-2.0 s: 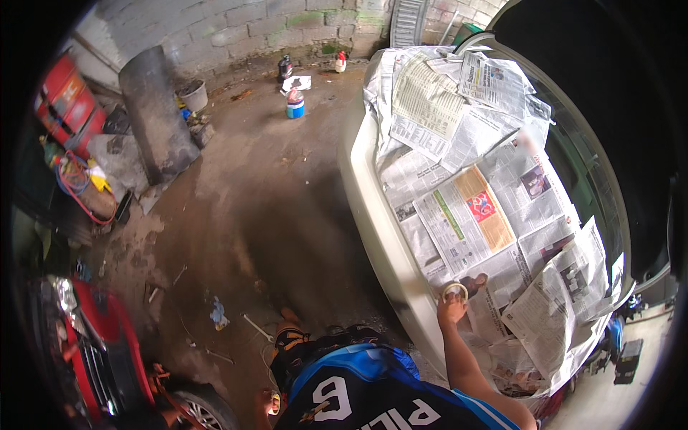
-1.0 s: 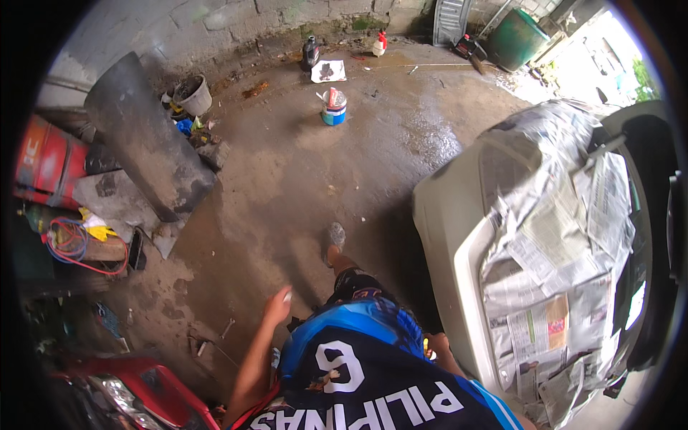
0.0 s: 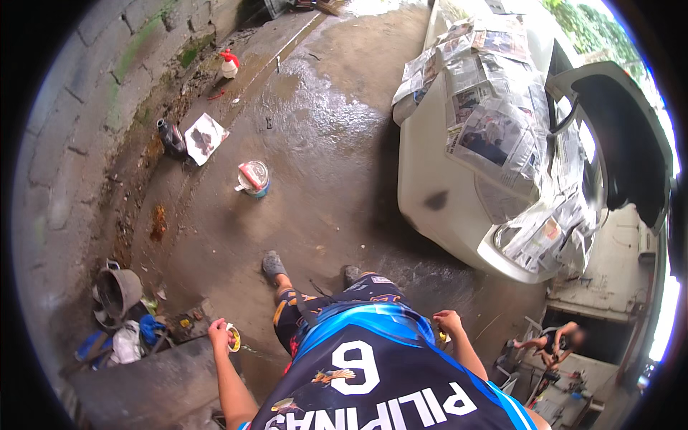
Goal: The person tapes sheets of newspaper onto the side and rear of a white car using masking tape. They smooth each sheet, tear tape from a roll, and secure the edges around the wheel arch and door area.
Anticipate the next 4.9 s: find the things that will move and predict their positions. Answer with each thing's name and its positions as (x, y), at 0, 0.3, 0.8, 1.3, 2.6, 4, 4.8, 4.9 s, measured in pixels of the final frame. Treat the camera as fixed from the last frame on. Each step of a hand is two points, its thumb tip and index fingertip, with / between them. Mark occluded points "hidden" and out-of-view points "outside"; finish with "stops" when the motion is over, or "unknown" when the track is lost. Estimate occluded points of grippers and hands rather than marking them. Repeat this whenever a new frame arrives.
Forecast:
masking tape roll: (232, 338) (231, 313) (201, 285) (218, 256) hidden (497, 296) (535, 290) (551, 283)
masking tape roll: (443, 336) (418, 342) (387, 335) hidden hidden (491, 311) (531, 304) (548, 297)
left hand: (225, 321)/(225, 319) (227, 295)/(229, 295) (204, 266)/(207, 268) (231, 246)/(236, 240) (359, 303)/(367, 297) (483, 307)/(487, 303) (523, 301)/(527, 298) (538, 295)/(542, 291)
right hand: (432, 318)/(432, 318) (408, 322)/(409, 325) (385, 326)/(383, 324) (364, 340)/(364, 337) (347, 405)/(348, 402) (445, 346)/(439, 354) (459, 354)/(453, 356) (467, 355)/(461, 356)

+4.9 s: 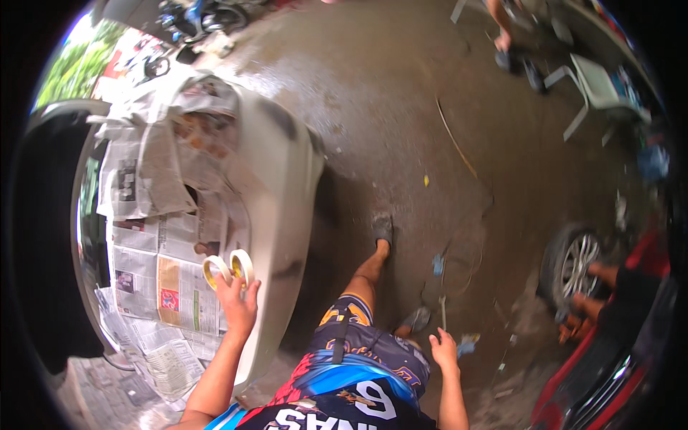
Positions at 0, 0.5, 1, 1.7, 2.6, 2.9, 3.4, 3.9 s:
masking tape roll: (216, 271) (106, 160) (136, 143) (305, 362) outside outside (196, 421) (150, 364)
masking tape roll: (242, 268) (117, 120) (146, 107) stops
newspaper sheet with Business heading: hidden hidden hidden (88, 316) (123, 340) (122, 338) (107, 311) (108, 281)
left hand: (256, 281)/(244, 281) (146, 128)/(134, 135) (171, 114)/(160, 123) (312, 346)/(301, 346) outside outside (200, 412)/(194, 412) (162, 357)/(145, 356)
right hand: (430, 336)/(439, 328) (463, 202)/(464, 200) (465, 96)/(467, 99) (215, 95)/(215, 97) (152, 346)/(150, 345) (138, 342)/(138, 338) (89, 309)/(93, 307) (81, 288)/(81, 282)

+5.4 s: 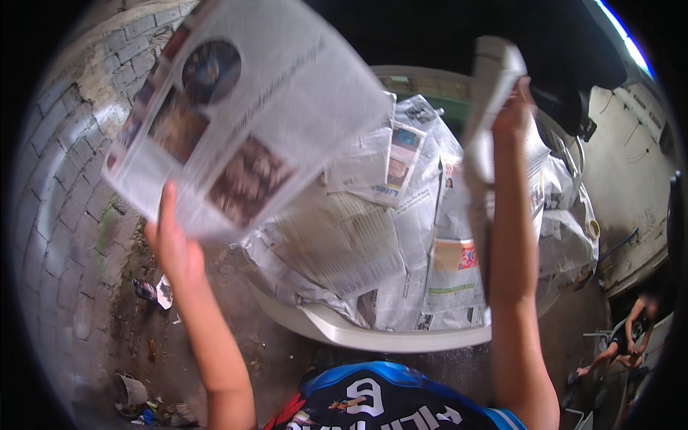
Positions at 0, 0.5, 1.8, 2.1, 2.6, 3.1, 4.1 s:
masking tape roll: hidden hidden hidden hidden (174, 323) (176, 314) (179, 300)
newspaper sheet with Business heading: (489, 129) (342, 195) (371, 121) (374, 146) (368, 145) stops
newspaper sheet with colorful art pictures: (242, 116) (163, 338) (161, 335) (165, 352) (204, 321) (162, 330) (327, 375)
left hand: (167, 187)/(166, 184) (141, 384)/(138, 376) (141, 404)/(142, 400) (151, 396)/(147, 388) (201, 336)/(201, 330) (167, 339)/(178, 334) (172, 334)/(175, 323)
right hand: (521, 78)/(500, 63) (331, 107)/(337, 107) (411, 75)/(414, 73) (414, 129)/(424, 126) (263, 375)/(239, 325) (268, 314)/(267, 311) (413, 373)/(410, 370)

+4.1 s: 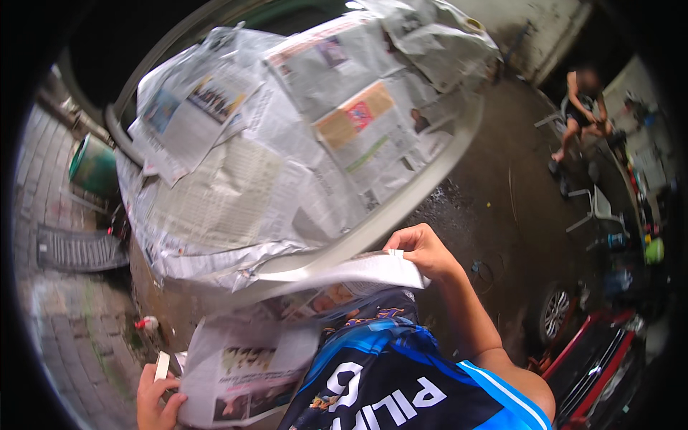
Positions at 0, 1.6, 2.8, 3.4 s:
masking tape roll: (162, 368) (421, 157) (461, 128) hidden
newspaper sheet with colorful art pictures: (285, 328) (562, 256) (528, 125) (511, 165)
left hand: (181, 399)/(175, 388) (419, 167)/(416, 162) (543, 130)/(527, 131) (514, 190)/(509, 193)
right hand: (384, 256)/(380, 255) (574, 255)/(570, 259) (527, 117)/(527, 121) (511, 140)/(507, 137)

